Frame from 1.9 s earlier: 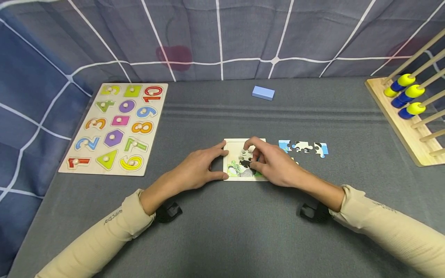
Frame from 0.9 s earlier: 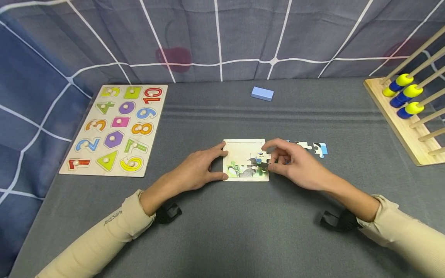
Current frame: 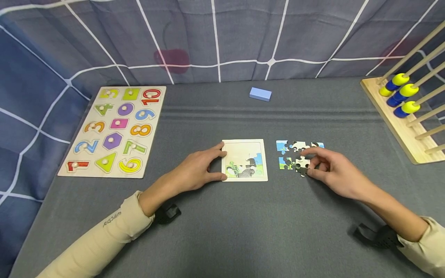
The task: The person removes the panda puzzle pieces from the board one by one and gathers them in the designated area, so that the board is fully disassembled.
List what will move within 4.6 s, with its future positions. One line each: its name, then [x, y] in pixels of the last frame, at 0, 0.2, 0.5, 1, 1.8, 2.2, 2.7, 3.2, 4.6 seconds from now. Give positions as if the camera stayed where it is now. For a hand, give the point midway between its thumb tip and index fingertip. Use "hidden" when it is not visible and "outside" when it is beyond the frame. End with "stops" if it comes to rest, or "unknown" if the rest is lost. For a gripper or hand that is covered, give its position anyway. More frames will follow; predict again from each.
right hand: [303, 164] [303, 164] [304, 163] [304, 164] [302, 164] [280, 160] [251, 162] [250, 164] [255, 160]

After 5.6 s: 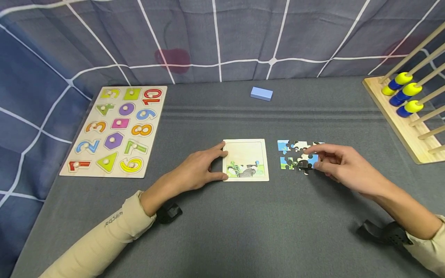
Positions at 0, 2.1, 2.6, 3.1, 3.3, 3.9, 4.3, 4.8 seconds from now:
blue and black edge puzzle piece: [309, 161] [319, 163] stops
right hand: [309, 159] [315, 163] [274, 171] [234, 174] [232, 172] [231, 173] [232, 171] [233, 168]

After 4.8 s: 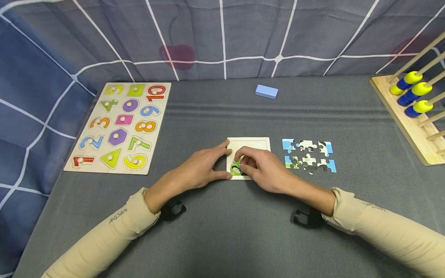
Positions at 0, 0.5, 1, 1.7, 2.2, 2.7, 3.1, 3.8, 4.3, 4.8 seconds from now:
green leafy corner puzzle piece: [237, 168] [241, 167] [266, 169] [295, 180] stops
right hand: [237, 166] [243, 164] [269, 166] [296, 176] [294, 178] [294, 178] [290, 177] [258, 171] [253, 172] [252, 173]

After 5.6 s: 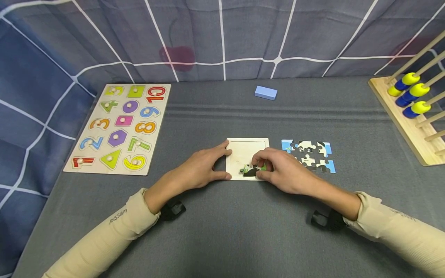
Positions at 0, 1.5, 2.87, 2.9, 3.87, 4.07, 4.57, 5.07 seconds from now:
black and green panda body puzzle piece: [250, 171] [258, 172] [312, 184] stops
right hand: [254, 173] [266, 170] [317, 184] [317, 184] [315, 183] [311, 182] [282, 174] [261, 171]

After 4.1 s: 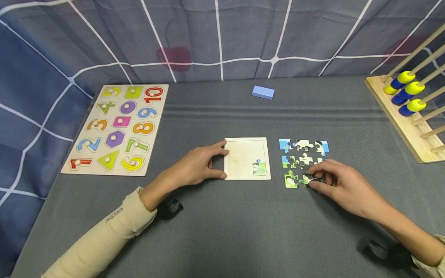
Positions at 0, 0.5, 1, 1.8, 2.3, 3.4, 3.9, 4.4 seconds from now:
green and white corner puzzle piece: [260, 168] [260, 168] [260, 168] [259, 168] [260, 169] [294, 169] [327, 180] [330, 182]
right hand: [308, 181] [279, 173] [259, 170] [259, 171] [261, 170] [292, 165] [327, 175] [331, 180]

